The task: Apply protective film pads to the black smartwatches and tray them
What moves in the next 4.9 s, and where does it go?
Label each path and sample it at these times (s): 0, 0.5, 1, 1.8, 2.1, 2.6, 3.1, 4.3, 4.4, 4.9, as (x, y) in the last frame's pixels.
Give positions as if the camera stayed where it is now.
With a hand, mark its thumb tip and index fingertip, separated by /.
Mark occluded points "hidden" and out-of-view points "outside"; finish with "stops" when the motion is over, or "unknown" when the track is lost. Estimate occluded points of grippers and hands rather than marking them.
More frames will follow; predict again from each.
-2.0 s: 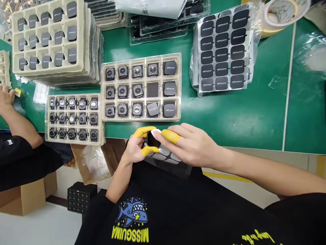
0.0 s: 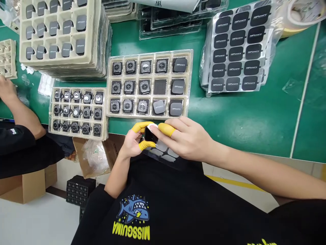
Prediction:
black smartwatch: (151, 135) (150, 137) (150, 138) (145, 137) (148, 139) (143, 136) (143, 137) (152, 146) stops
crumpled white wipe: (152, 127) (157, 128) (154, 143) (161, 138) (154, 145) (157, 129) (216, 111) (234, 114) stops
clear sheet of film pads: (164, 152) (164, 151) (160, 162) (158, 151) (156, 158) (155, 152) (161, 145) (168, 140) (168, 141) (175, 147)
left hand: (153, 149)/(152, 125) (152, 156)/(151, 126) (151, 158)/(152, 130) (147, 156)/(145, 128) (151, 159)/(150, 130) (147, 151)/(143, 126) (149, 155)/(142, 127) (155, 165)/(153, 136) (155, 164)/(153, 136) (157, 167)/(157, 137)
right hand: (164, 135)/(150, 132) (175, 132)/(155, 129) (163, 150)/(152, 150) (174, 143)/(155, 142) (165, 151)/(151, 152) (169, 133)/(156, 132) (221, 118)/(215, 110) (164, 133)/(162, 130) (165, 131)/(160, 127) (163, 129)/(165, 132)

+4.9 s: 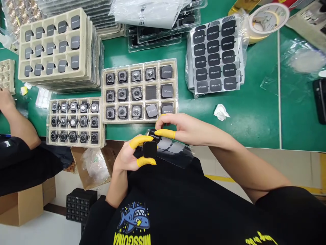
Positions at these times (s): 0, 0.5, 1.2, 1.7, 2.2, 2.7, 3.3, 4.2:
black smartwatch: (149, 150) (150, 149) (142, 147) (132, 150) (145, 143) stops
clear sheet of film pads: (169, 148) (164, 142) (157, 150) (153, 171) (160, 154) (158, 160) stops
black protective film pad: (154, 136) (154, 126) (150, 133) (156, 150) (153, 142) (146, 144) stops
left hand: (154, 169)/(152, 140) (155, 170)/(152, 140) (147, 165)/(142, 137) (134, 165)/(133, 139) (151, 160)/(147, 132) (152, 163)/(149, 133) stops
right hand: (156, 131)/(159, 134) (155, 121)/(157, 125) (160, 131)/(156, 138) (163, 148)/(167, 158) (157, 137)/(162, 141) (151, 138)/(155, 142) stops

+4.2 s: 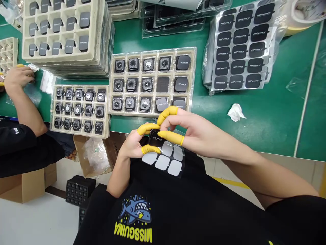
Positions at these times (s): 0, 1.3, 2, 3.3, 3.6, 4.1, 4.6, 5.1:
black smartwatch: (155, 138) (155, 137) (165, 83) stops
clear sheet of film pads: (164, 156) (156, 156) (151, 144) (155, 143) (148, 141) (153, 133) (149, 134) (149, 138)
black protective film pad: (157, 137) (155, 137) (165, 83) stops
left hand: (158, 157)/(158, 127) (155, 151)/(155, 126) (146, 141)/(146, 122) (140, 143)/(140, 134) (134, 135)/(132, 131) (130, 140)/(130, 126) (139, 137)/(126, 116) (139, 134)/(128, 115)
right hand: (159, 133)/(164, 137) (150, 126)/(161, 137) (156, 84)/(159, 86) (172, 143)/(164, 134) (203, 129)/(181, 118) (173, 145)/(170, 149) (165, 135)/(170, 125) (157, 132)/(165, 132)

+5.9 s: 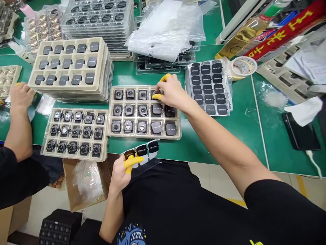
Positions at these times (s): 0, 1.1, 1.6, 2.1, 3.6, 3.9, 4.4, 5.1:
black smartwatch: (157, 94) (158, 160) (156, 161) (155, 165) (152, 158) (157, 155) (161, 156) (156, 161)
crumpled white wipe: (217, 133) (217, 133) (217, 133) (217, 133) (217, 133) (216, 127) (166, 159) (154, 155)
clear sheet of film pads: (143, 157) (148, 153) (149, 160) (152, 153) (158, 150) (161, 149) (166, 146) (162, 151)
left hand: (133, 161)/(142, 158) (152, 170)/(149, 153) (160, 173)/(153, 152) (160, 176)/(153, 151) (154, 167)/(144, 148) (159, 166)/(149, 146) (166, 172)/(158, 148) (162, 177)/(157, 151)
right hand: (153, 96)/(155, 92) (148, 161)/(150, 156) (155, 158)/(156, 151) (153, 161)/(155, 158) (271, 92)/(276, 90) (216, 130)/(214, 129) (178, 165)/(166, 162) (165, 162)/(156, 161)

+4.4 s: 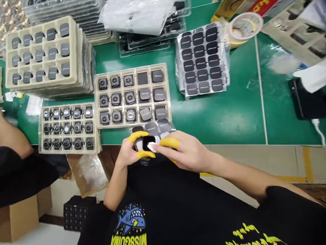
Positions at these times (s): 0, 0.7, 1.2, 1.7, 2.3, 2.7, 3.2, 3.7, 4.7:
black smartwatch: (149, 144) (144, 148) (143, 147) (141, 147) (142, 146) (138, 145) (139, 149) (142, 150) (145, 151)
crumpled white wipe: (152, 146) (141, 144) (143, 141) (143, 140) (142, 152) (149, 140) (145, 139) (138, 146) (205, 107)
clear sheet of film pads: (154, 133) (151, 138) (148, 142) (147, 142) (148, 141) (147, 142) (147, 147) (148, 150) (153, 143)
left hand: (154, 158)/(148, 136) (150, 163)/(147, 139) (147, 162)/(144, 137) (146, 162)/(142, 138) (144, 164)/(142, 138) (143, 161)/(137, 136) (144, 168)/(138, 138) (146, 168)/(144, 141) (152, 170)/(146, 141)
right hand: (165, 151)/(153, 149) (152, 150)/(143, 149) (152, 147)/(142, 148) (151, 147)/(142, 147) (150, 154)/(143, 155) (161, 143)/(147, 144) (157, 145)/(143, 145) (146, 153)/(139, 150) (168, 135)/(162, 121)

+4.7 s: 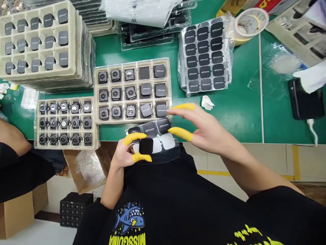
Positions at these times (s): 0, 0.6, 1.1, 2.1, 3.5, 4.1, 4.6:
black smartwatch: (146, 146) (146, 147) (136, 139) (141, 139) (141, 142) (140, 101) (141, 71)
clear sheet of film pads: (154, 138) (154, 144) (144, 137) (146, 134) (149, 143) (138, 135) (134, 145)
black protective film pad: (164, 125) (162, 130) (162, 146) (138, 139) (141, 142) (140, 100) (141, 70)
left hand: (152, 166)/(146, 137) (152, 167)/(146, 139) (144, 155)/(135, 131) (151, 157)/(143, 130) (148, 158)/(143, 133) (139, 147)/(129, 127) (125, 146)/(128, 140)
right hand: (169, 131)/(164, 116) (169, 124)/(162, 127) (171, 143)/(170, 147) (146, 136)/(150, 140) (146, 134)/(149, 138) (139, 96)/(145, 96) (143, 67)/(143, 61)

